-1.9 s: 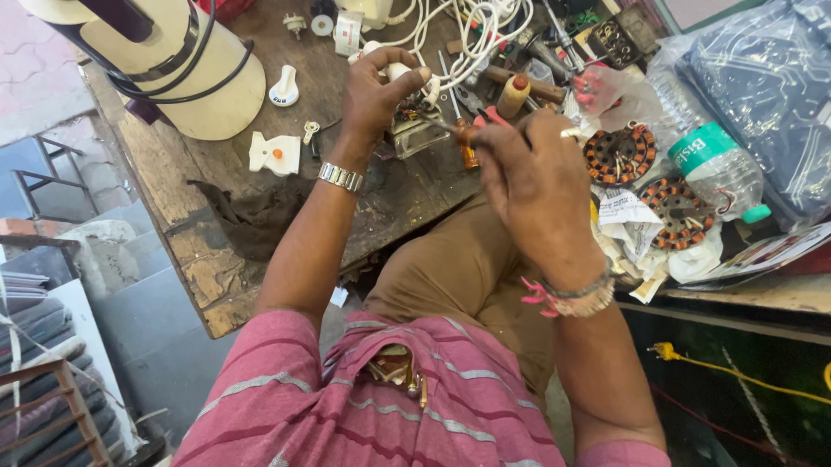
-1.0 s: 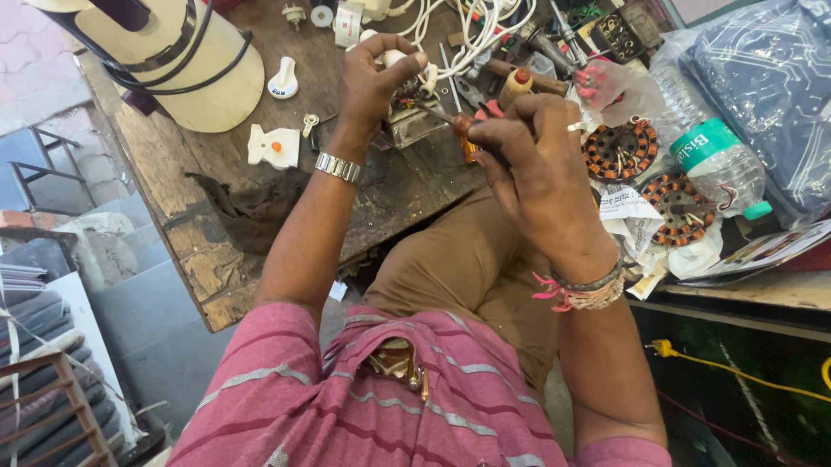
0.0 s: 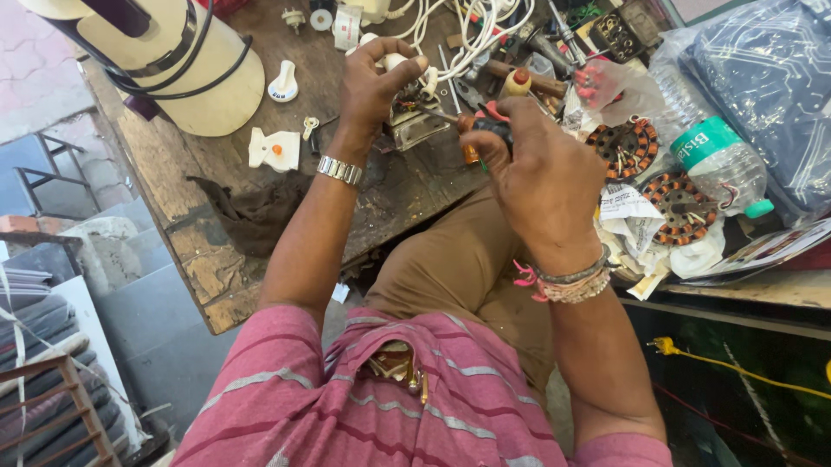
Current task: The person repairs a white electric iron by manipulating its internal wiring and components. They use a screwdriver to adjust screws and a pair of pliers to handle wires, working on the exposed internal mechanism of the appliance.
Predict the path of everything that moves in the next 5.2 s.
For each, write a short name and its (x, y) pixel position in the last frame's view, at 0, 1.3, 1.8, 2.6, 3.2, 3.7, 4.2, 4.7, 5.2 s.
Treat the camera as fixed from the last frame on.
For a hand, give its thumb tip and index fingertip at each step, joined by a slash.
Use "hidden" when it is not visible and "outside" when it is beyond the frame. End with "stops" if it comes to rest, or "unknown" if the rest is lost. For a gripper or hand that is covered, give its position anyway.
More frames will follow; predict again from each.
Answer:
white electric iron body with handle and cord: (403, 73) (400, 69) (402, 70) (402, 71) (405, 76) (400, 82) (387, 91) (373, 99) (370, 102)
metal iron soleplate with thermostat: (415, 126) (414, 124) (417, 124) (417, 126) (421, 130) (423, 136) (406, 151) (339, 102) (335, 102)
large black-handled screwdriver: (466, 123) (468, 124) (477, 140) (478, 147) (473, 172) (466, 191) (443, 216) (463, 189) (423, 132)
left hand: (421, 63)/(413, 53) (419, 59)/(409, 49) (423, 61)/(412, 53) (424, 62)/(412, 52) (425, 69)/(415, 61) (424, 83)/(413, 73) (426, 117)/(419, 106) (407, 141)/(388, 100) (397, 168)/(365, 115)
right hand: (474, 141)/(501, 108) (492, 151)/(495, 130) (504, 168)/(514, 145) (495, 168)/(527, 149) (481, 203)/(495, 179) (470, 234)/(506, 195) (455, 247)/(464, 223) (467, 223)/(469, 197) (435, 178)/(428, 164)

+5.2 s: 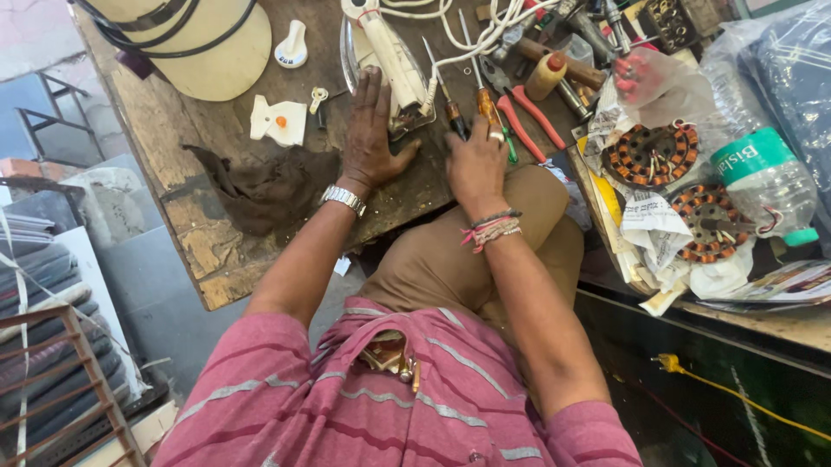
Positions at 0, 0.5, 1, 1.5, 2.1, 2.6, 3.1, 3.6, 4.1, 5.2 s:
large black-handled screwdriver: (448, 104) (433, 61) stops
small green screwdriver: (509, 145) (509, 145) (509, 145) (509, 145) (509, 145) (509, 145) (509, 145) (509, 145) (509, 145) (511, 126)
left hand: (416, 140)/(385, 80) (408, 134)/(380, 77) (400, 123)/(382, 72) (403, 132)/(383, 80) (399, 129)/(386, 82) (404, 134)/(388, 81) (414, 135)/(389, 74) stops
right hand: (456, 155)/(450, 139) (426, 125)/(424, 101) (424, 135)/(417, 122) (425, 132)/(421, 115) (434, 123)/(423, 121) (422, 122)/(424, 110) (418, 110)/(425, 103) (415, 130)/(422, 113) (426, 123)/(433, 116) (505, 124)/(511, 116)

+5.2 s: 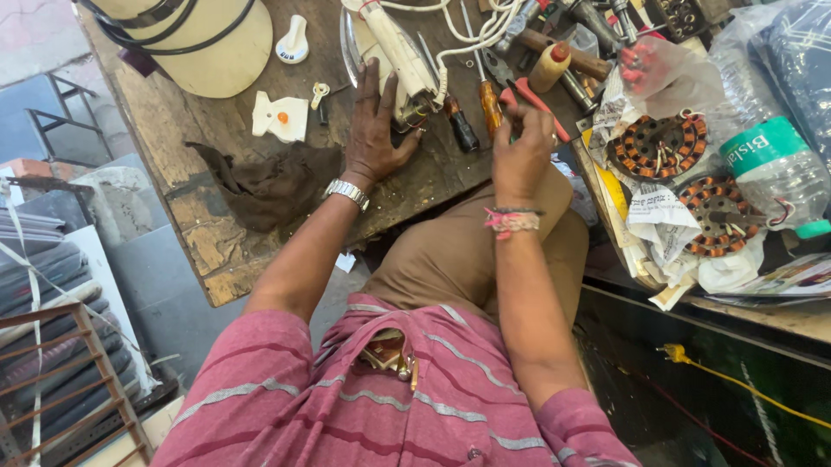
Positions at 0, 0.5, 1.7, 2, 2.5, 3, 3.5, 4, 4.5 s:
small green screwdriver: (508, 122) (524, 111) (440, 129) stops
right hand: (505, 120)/(511, 111) (517, 125)/(531, 108) (443, 130)/(441, 133) (443, 126)/(439, 131) (444, 130)/(436, 144) (445, 129)/(437, 144) (436, 130)/(442, 128) (430, 130)/(442, 122) (431, 130)/(444, 120)

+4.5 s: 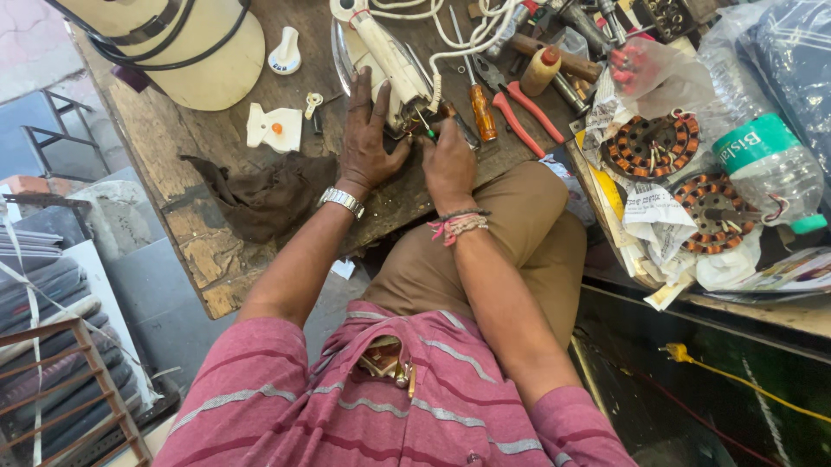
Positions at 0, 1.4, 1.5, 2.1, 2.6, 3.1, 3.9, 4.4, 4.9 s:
small green screwdriver: (430, 132) (427, 128) (427, 128) (426, 128) (425, 128) (426, 124) (432, 131) (438, 122) (459, 131)
right hand: (426, 135)/(438, 125) (428, 129)/(434, 129) (428, 128)/(432, 129) (434, 125)/(437, 123) (435, 125)/(445, 111) (433, 132)/(447, 112) (425, 128)/(432, 119) (429, 121)/(434, 113) (449, 125)/(455, 124)

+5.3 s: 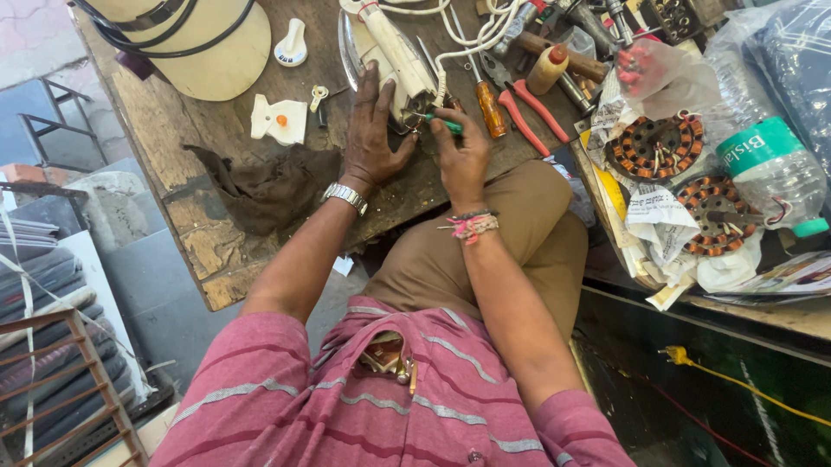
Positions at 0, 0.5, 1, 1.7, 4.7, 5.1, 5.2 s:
white electric iron body with handle and cord: (395, 57) (395, 56) (394, 58) (391, 55) hidden (477, 28) (471, 42)
metal iron soleplate with thermostat: (348, 54) (348, 53) (347, 55) (346, 54) (402, 86) stops
small green screwdriver: (441, 122) (488, 122) (433, 127) (435, 164) (455, 138) stops
left hand: (411, 134)/(389, 76) (411, 135)/(389, 75) (412, 129)/(387, 76) (390, 132)/(381, 74) unknown
right hand: (435, 120)/(440, 110) (476, 113)/(472, 121) (417, 126)/(429, 109) (423, 161)/(430, 156) (443, 134)/(446, 130) stops

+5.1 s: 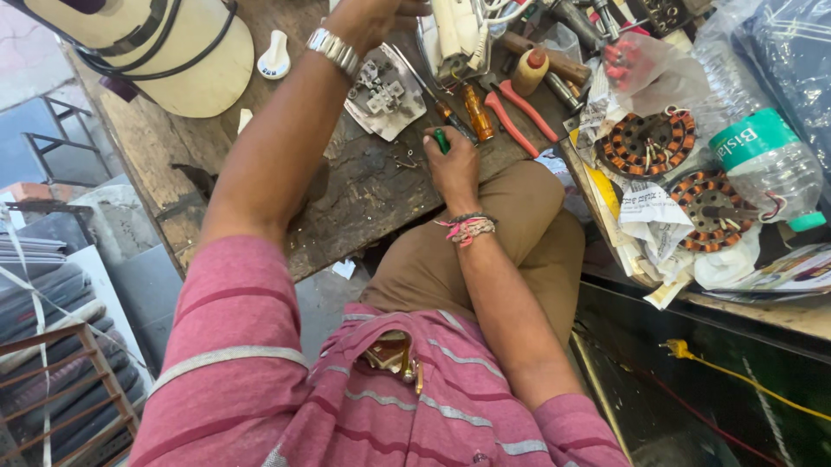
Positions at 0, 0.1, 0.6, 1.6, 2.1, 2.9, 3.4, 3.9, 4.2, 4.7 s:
metal iron soleplate with thermostat: (379, 91) (379, 91) (374, 89) (381, 120) (379, 119) (379, 119) (383, 123) (386, 121) (389, 121) (398, 125)
small green screwdriver: (440, 139) (441, 142) (457, 133) (464, 129) (476, 133) (463, 140) (461, 140) (463, 136) (443, 147) (450, 144)
left hand: outside outside/(391, 0) (348, 39)/(346, 12) (329, 117)/(311, 83) (324, 127)/(309, 98) (326, 127)/(315, 104) (338, 90)/(332, 87) (341, 88)/(329, 100) (343, 86)/(333, 96) (354, 92)/(345, 103)
right hand: (429, 137)/(431, 132) (429, 138)/(432, 133) (446, 143)/(457, 123) (456, 138)/(465, 120) (461, 130)/(466, 123) (448, 137)/(454, 131) (450, 135)/(455, 129) (446, 133)/(455, 124) (421, 166)/(438, 117) (444, 143)/(445, 126)

